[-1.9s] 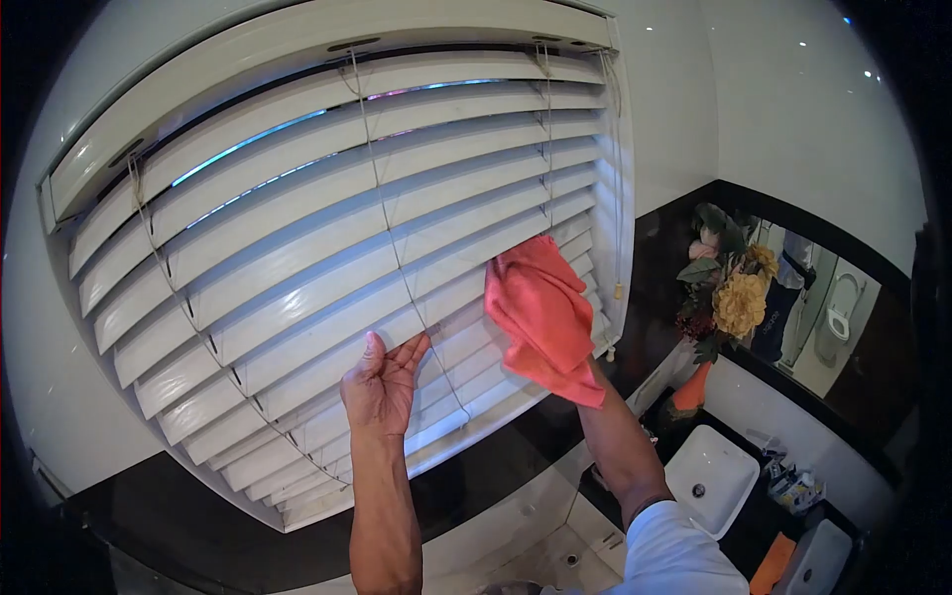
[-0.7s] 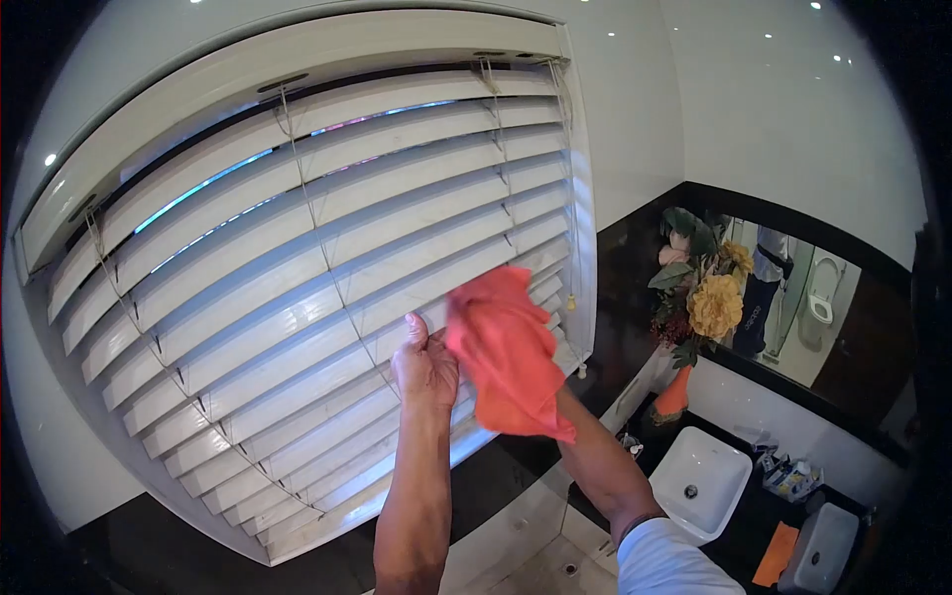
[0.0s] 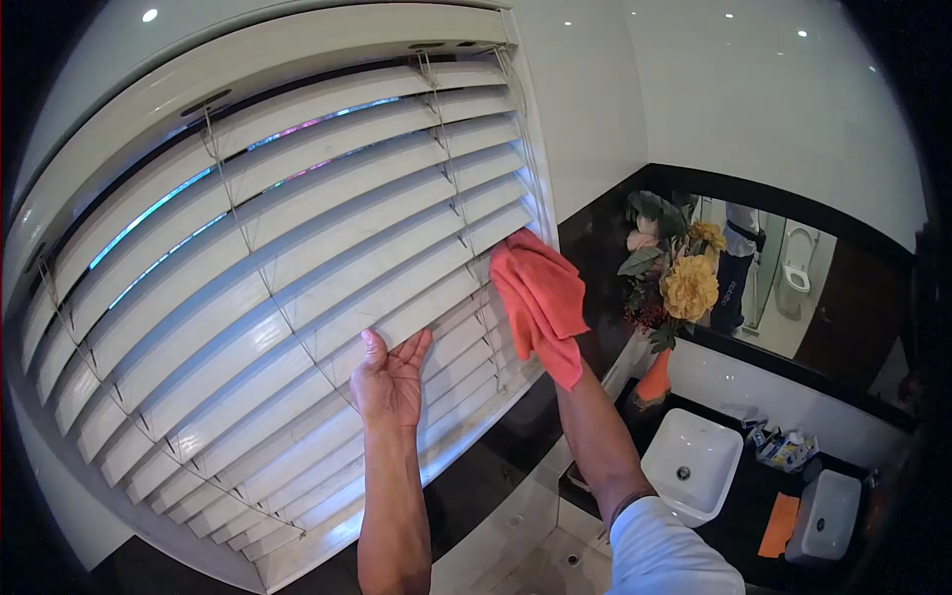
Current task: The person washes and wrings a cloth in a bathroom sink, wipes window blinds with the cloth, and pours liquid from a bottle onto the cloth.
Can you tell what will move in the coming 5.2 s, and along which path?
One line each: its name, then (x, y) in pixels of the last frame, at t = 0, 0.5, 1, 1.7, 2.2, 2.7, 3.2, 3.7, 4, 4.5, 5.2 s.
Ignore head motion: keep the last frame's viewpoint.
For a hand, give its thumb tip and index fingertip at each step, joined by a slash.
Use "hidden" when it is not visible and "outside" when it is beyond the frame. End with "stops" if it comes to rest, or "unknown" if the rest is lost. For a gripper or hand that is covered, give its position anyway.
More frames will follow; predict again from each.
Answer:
red cleaning cloth: (540, 300) (523, 314) (516, 321) (552, 393) (419, 406) (412, 408) (464, 385) (546, 490) (419, 573) outside outside
white slatted window blinds: (290, 305) (293, 294) (292, 296) (278, 328) (273, 336) (280, 331) (285, 334) (348, 329) stops
left hand: (361, 327)/(385, 313) (361, 328)/(387, 312) (359, 331)/(386, 318) (356, 460)/(362, 442) (247, 437)/(277, 411) (264, 434)/(285, 415) (266, 437)/(285, 417) (443, 559)/(458, 554) (464, 574)/(462, 564) outside outside
right hand: (514, 300)/(515, 269) (494, 322)/(495, 285) (491, 307)/(489, 282) (541, 386)/(516, 370) (381, 406)/(369, 367) (373, 453)/(347, 399) (424, 385)/(424, 357) (522, 473)/(523, 466) (467, 577)/(469, 565) outside outside

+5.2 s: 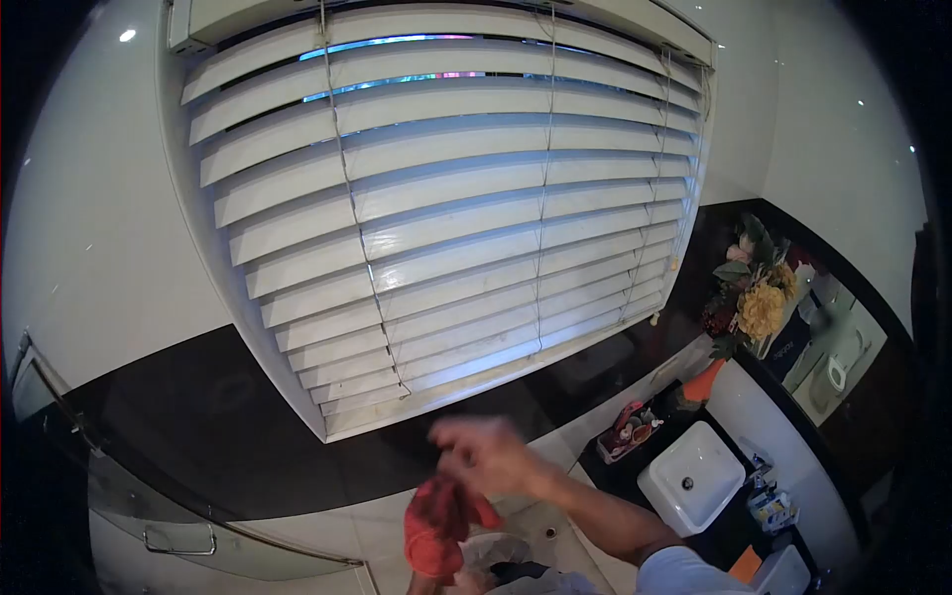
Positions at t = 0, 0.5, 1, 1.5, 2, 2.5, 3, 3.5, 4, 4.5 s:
red cleaning cloth: (443, 524) (457, 384) (441, 341) (371, 421) (321, 376) (342, 427) (359, 383) (348, 391) (366, 441) (358, 400)
white slatted window blinds: (454, 216) (454, 210) (456, 205) (445, 202) stops
left hand: (452, 509)/(440, 479) (485, 357)/(474, 327) (492, 318)/(488, 292) (399, 370)/(382, 351) (351, 335)/(330, 303) (367, 407)/(346, 374) (402, 364)/(385, 341) (382, 366)/(357, 328) (384, 433)/(376, 417) (389, 358)/(368, 326)
right hand: (451, 458)/(442, 443) (526, 261)/(494, 263) (523, 263)/(499, 267) (441, 279)/(411, 285) (432, 286)/(411, 295) (425, 341)/(416, 349) (434, 289)/(411, 287) (442, 298)/(419, 298) (445, 353)/(441, 354) (457, 321)/(437, 320)

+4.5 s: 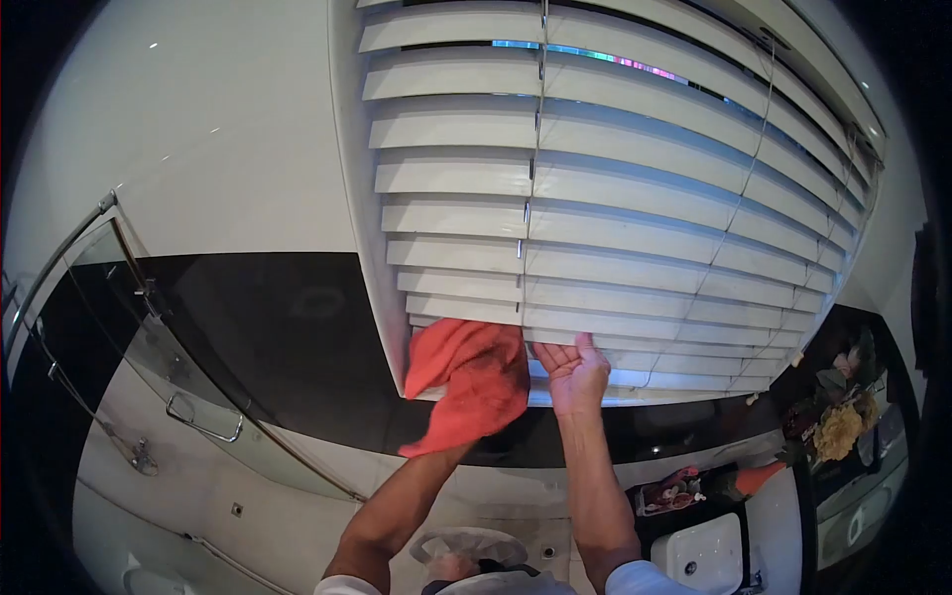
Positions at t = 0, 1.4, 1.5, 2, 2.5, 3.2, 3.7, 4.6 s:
red cleaning cloth: (470, 379) (466, 413) (459, 410) (444, 446) (471, 405) (459, 406) (524, 496) (628, 442)
white slatted window blinds: (617, 201) (615, 208) (614, 209) (607, 218) (606, 219) (602, 221) (616, 242) (616, 242)
left hand: (520, 349)/(513, 308) (513, 390)/(508, 357) (493, 388)/(495, 355) (499, 433)/(492, 419) (515, 391)/(514, 373) (503, 397)/(497, 381) (569, 499)/(568, 477) (504, 391)/(497, 356)
right hand: (589, 329)/(569, 320) (563, 358)/(549, 350) (570, 360)/(554, 351) (574, 347)/(552, 336) (565, 370)/(561, 361) (539, 382)/(538, 369) (551, 493)/(549, 490) (597, 456)/(611, 428)

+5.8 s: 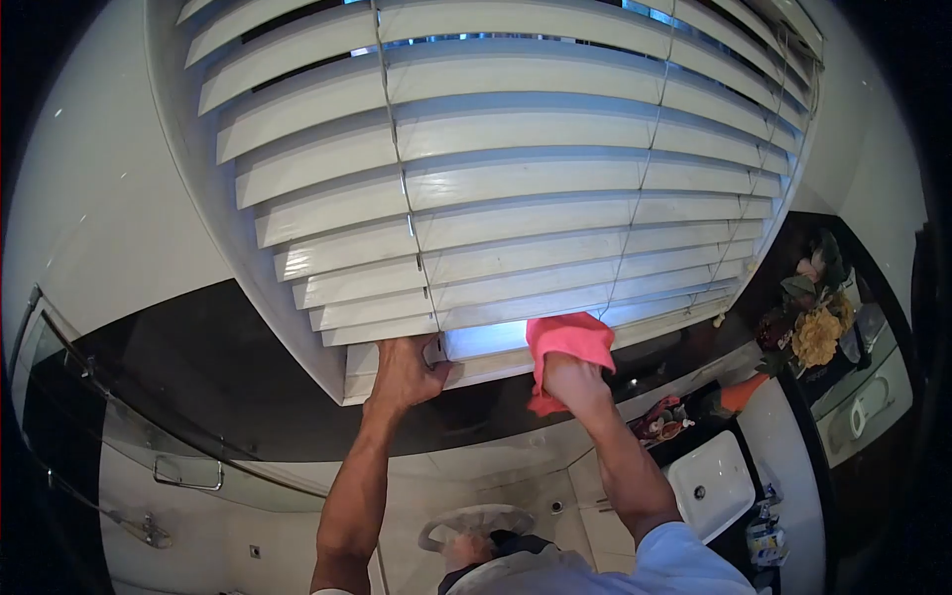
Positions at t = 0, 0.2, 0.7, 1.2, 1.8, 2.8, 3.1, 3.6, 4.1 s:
red cleaning cloth: (570, 351) (515, 364) (513, 359) (586, 360) (411, 481) (586, 447) (637, 441) (670, 314) (646, 309)
white slatted window blinds: (513, 171) (514, 174) (518, 174) (519, 169) (527, 179) (527, 179) (527, 179) (550, 177) (550, 182)
left hand: (444, 369)/(441, 334) (451, 364)/(445, 330) (448, 365)/(436, 317) (434, 374)/(414, 322) (387, 474)/(394, 459) (571, 465)/(590, 408) (587, 379)/(582, 335) (597, 339)/(585, 299) (598, 336)/(591, 301)
right hand: (542, 356)/(537, 342) (478, 376)/(473, 352) (475, 379)/(459, 353) (557, 365)/(552, 337) (511, 382)/(504, 348) (603, 475)/(586, 424) (688, 427)/(663, 404) (647, 337)/(649, 313) (609, 338)/(603, 320)

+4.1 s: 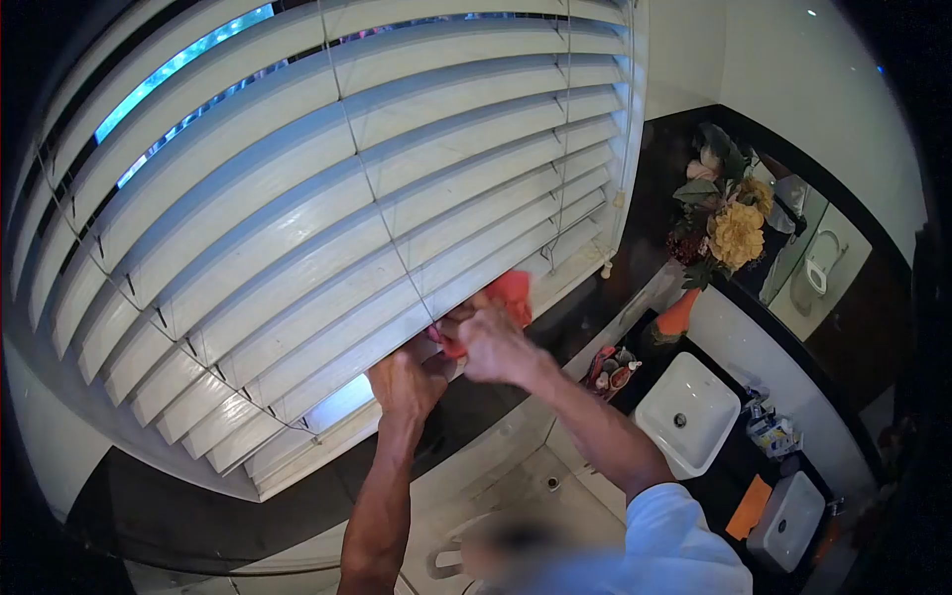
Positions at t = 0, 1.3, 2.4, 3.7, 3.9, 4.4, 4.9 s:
red cleaning cloth: (498, 302) (633, 299) (594, 253) (529, 474) (515, 490) (524, 533) (524, 500)
white slatted window blinds: (342, 216) (359, 200) (368, 202) (326, 205) stops
left hand: (447, 356)/(423, 324) (539, 320)/(509, 279) (517, 308)/(499, 281) (506, 456)/(515, 460) (459, 478)/(474, 491) (459, 499)/(455, 513) (460, 447)/(461, 444)
right hand: (468, 349)/(453, 333) (623, 312)/(619, 301) (587, 284)/(573, 261) (524, 497)/(531, 458) (533, 504)/(533, 471) (566, 497)/(560, 495) (508, 476)/(505, 457)

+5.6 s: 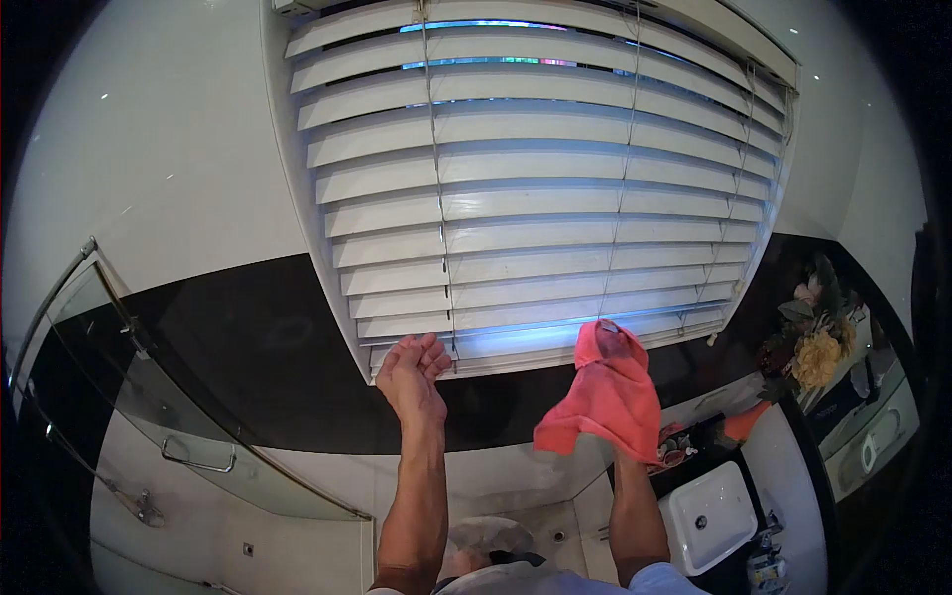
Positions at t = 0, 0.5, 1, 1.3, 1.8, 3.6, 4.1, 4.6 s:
red cleaning cloth: (607, 394) (591, 379) (584, 364) (562, 356) (559, 345) (662, 323) (694, 343) (702, 323)
left hand: (414, 341)/(417, 337) (415, 340)/(418, 336) (411, 320)/(426, 321) (422, 326)/(436, 329) (419, 330)/(434, 331) (536, 307)/(553, 308) stops
right hand: (589, 379)/(609, 342) (587, 352)/(582, 336) (555, 371)/(555, 346) (556, 363)/(538, 339) (501, 351)/(515, 328) (686, 311)/(671, 292) (681, 337)/(699, 317) (694, 315)/(700, 300)

